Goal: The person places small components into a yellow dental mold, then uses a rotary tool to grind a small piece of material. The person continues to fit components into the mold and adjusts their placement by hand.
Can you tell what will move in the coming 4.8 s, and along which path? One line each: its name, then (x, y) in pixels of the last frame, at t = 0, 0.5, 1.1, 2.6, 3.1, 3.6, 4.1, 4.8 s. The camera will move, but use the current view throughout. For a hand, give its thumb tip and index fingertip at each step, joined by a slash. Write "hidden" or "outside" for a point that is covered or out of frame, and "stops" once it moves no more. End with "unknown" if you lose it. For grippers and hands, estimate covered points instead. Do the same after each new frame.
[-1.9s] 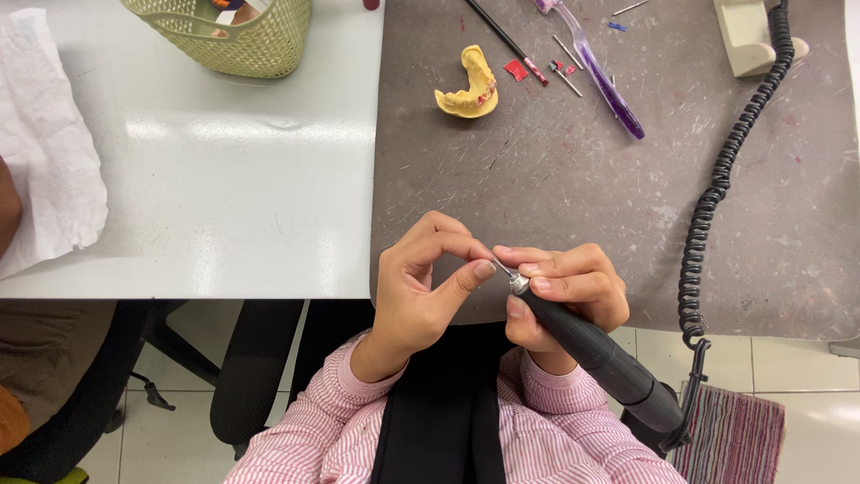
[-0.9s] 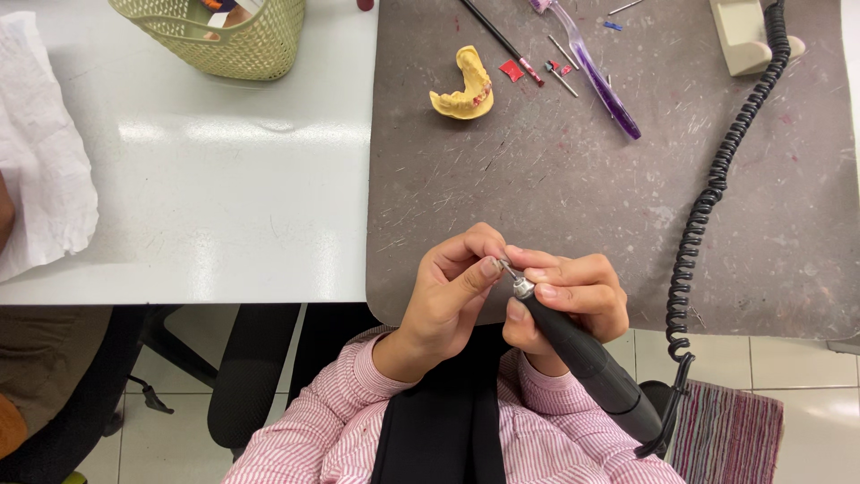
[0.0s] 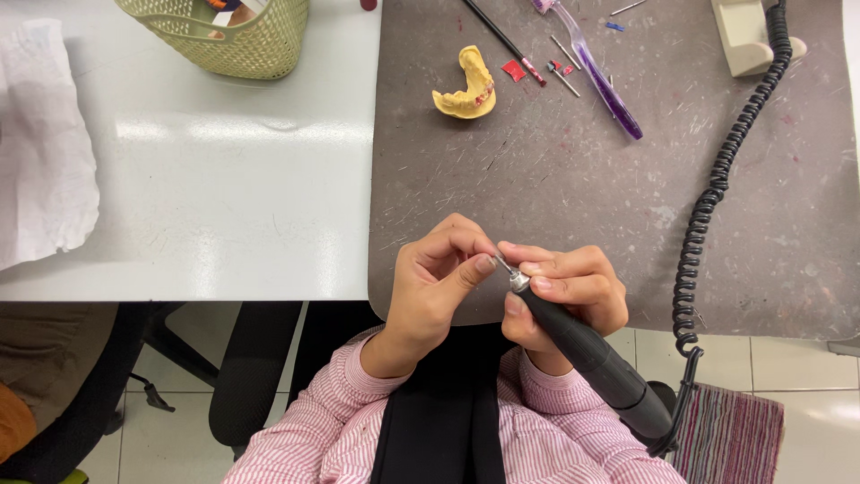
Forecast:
black rotary handpiece: (594, 355) (595, 354) (590, 360) (638, 324) (637, 330) (642, 334) (641, 335) (635, 334)
yellow dental mold: (470, 94) (470, 94) (470, 94) (470, 94) (470, 94) (470, 94) (470, 94) (484, 77)
tiny dental crown: (493, 259) (491, 259) (497, 257) (462, 229) (471, 195) (478, 166) (470, 163) (470, 163)
left hand: (491, 264)/(493, 259) (490, 265)/(491, 258) (491, 262)/(495, 265) (436, 205)/(437, 198) (459, 223)/(459, 223) (479, 162)/(476, 152) (495, 91)/(476, 79) (481, 86)/(473, 86)
right hand: (514, 287)/(541, 277) (511, 287)/(537, 276) (515, 286)/(545, 279) (582, 263)/(611, 246) (580, 268)/(607, 250) (584, 273)/(610, 252) (584, 272)/(607, 255) (578, 268)/(600, 255)

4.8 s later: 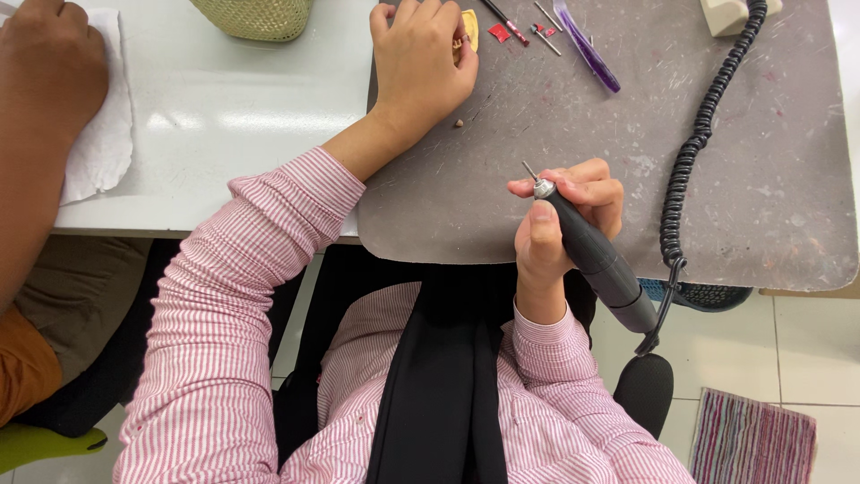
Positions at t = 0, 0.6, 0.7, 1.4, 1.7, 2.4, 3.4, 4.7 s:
black rotary handpiece: (597, 259) (620, 265) (651, 270) (699, 252) (695, 252) (659, 283) (600, 300) (579, 300)
yellow dental mold: (465, 35) (451, 51) stops
tiny dental crown: hidden hidden hidden (544, 168) (542, 171) (546, 170) (501, 213) (490, 223)
left hand: (463, 45)/(454, 44) (501, 131)/(505, 121) (507, 160)/(513, 156) (538, 176)/(535, 171) (537, 177)/(541, 168) (536, 178)/(531, 168) (493, 219)/(501, 200) (489, 230)/(483, 216)
right hand: (543, 198)/(564, 185) (572, 201)/(597, 187) (602, 200)/(625, 186) (639, 183)/(655, 174) (636, 182)/(653, 173) (590, 221)/(605, 206) (525, 260)/(547, 244) (508, 250)/(533, 240)

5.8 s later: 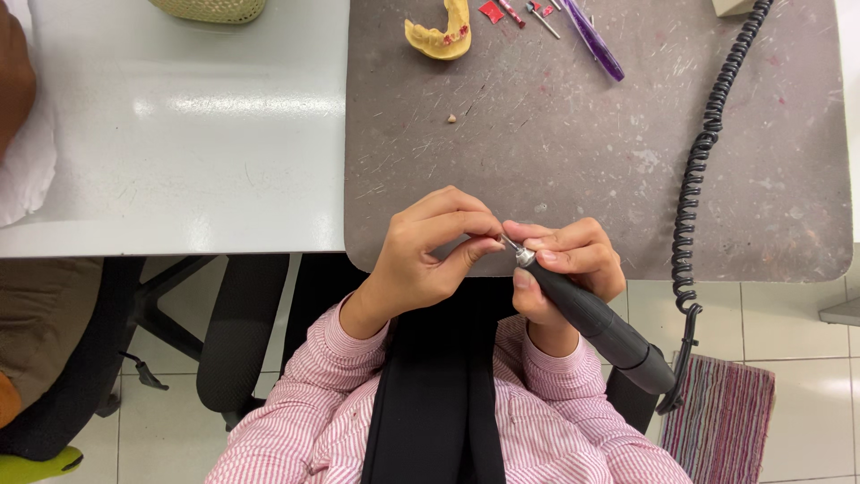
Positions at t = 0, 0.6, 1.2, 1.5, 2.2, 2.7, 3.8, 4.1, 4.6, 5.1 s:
black rotary handpiece: (597, 321) (593, 321) (589, 321) (586, 322) (586, 320) (587, 321) (582, 319) (583, 318) (573, 329) (572, 326)

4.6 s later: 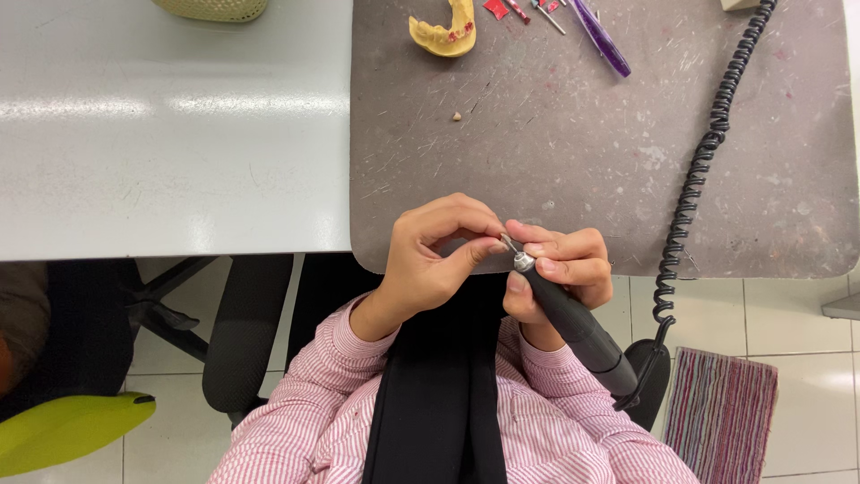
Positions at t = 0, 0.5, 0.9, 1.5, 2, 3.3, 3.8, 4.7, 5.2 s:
black rotary handpiece: (578, 327) (575, 324) (576, 322) (578, 319) (568, 324) (738, 298) outside outside outside
tiny dental crown: (504, 239) (506, 238) (505, 241) (501, 237) (495, 233) (492, 240) (495, 256) (505, 267) (501, 266)
left hand: (497, 241)/(498, 233) (498, 245)/(501, 235) (499, 246)/(498, 236) (494, 242)/(496, 236) (490, 238)/(492, 234) (486, 243)/(490, 237) (487, 259)/(491, 254) (494, 274)/(499, 269) (492, 274)/(495, 268)
right hand: (518, 262)/(549, 258) (522, 262)/(552, 257) (520, 267)/(550, 258) (520, 267)/(554, 254) (506, 262)/(542, 255) (636, 232)/(623, 237) outside/(853, 17) outside outside

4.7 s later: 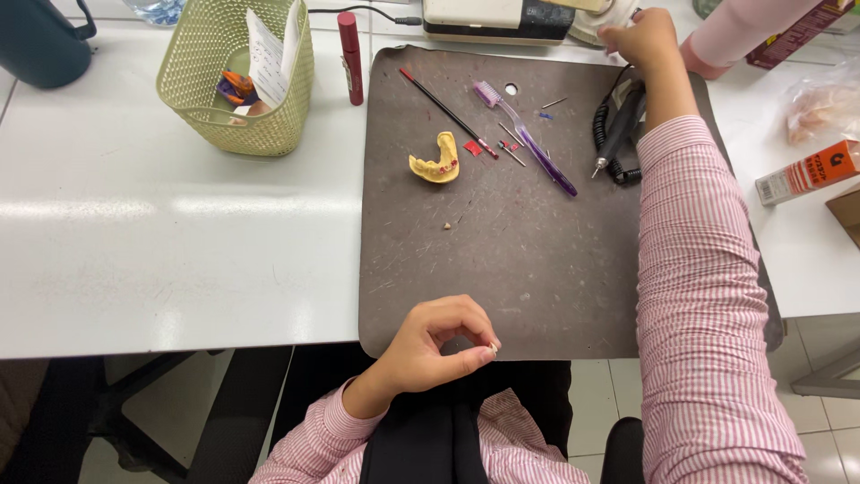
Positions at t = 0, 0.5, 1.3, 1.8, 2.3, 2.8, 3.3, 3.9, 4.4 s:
yellow dental mold: (438, 165) (438, 165) (438, 165) (438, 165) (434, 194) (439, 200) (439, 210) stops
tiny dental crown: (494, 348) (489, 337) (445, 320) (415, 308) (452, 191) (433, 186) stops
left hand: (485, 355)/(490, 349) (484, 354)/(487, 349) (439, 306)/(460, 310) (428, 272)/(447, 268) (438, 227)/(427, 185) (433, 220)/(425, 195) (436, 224)/(429, 201) stops
right hand: (600, 33)/(626, 37) (604, 26)/(639, 15) (493, 311)/(457, 279) (451, 287)/(444, 272) (467, 187)/(464, 175) (450, 193)/(447, 185) (452, 198)/(447, 189) stops

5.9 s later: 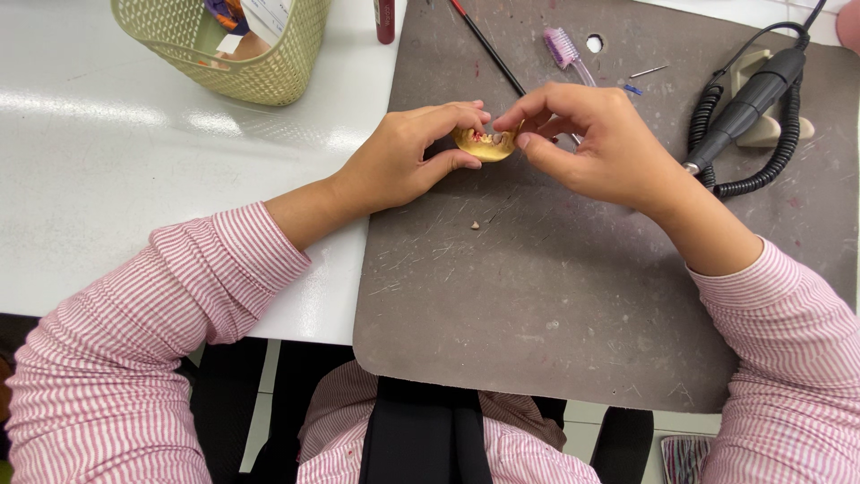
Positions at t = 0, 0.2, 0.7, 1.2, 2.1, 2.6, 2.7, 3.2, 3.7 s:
tiny dental crown: (474, 226) (474, 226) (473, 226) (514, 148) (495, 146) (499, 139) (500, 139) (495, 146) (501, 142)
right hand: (522, 140)/(505, 123) (522, 139)/(504, 117) (488, 233)/(485, 219) (522, 156)/(521, 144) (512, 154)/(501, 140) (521, 141)/(508, 120) (519, 142)/(507, 124) (514, 152)/(504, 137) (503, 171)/(499, 132)

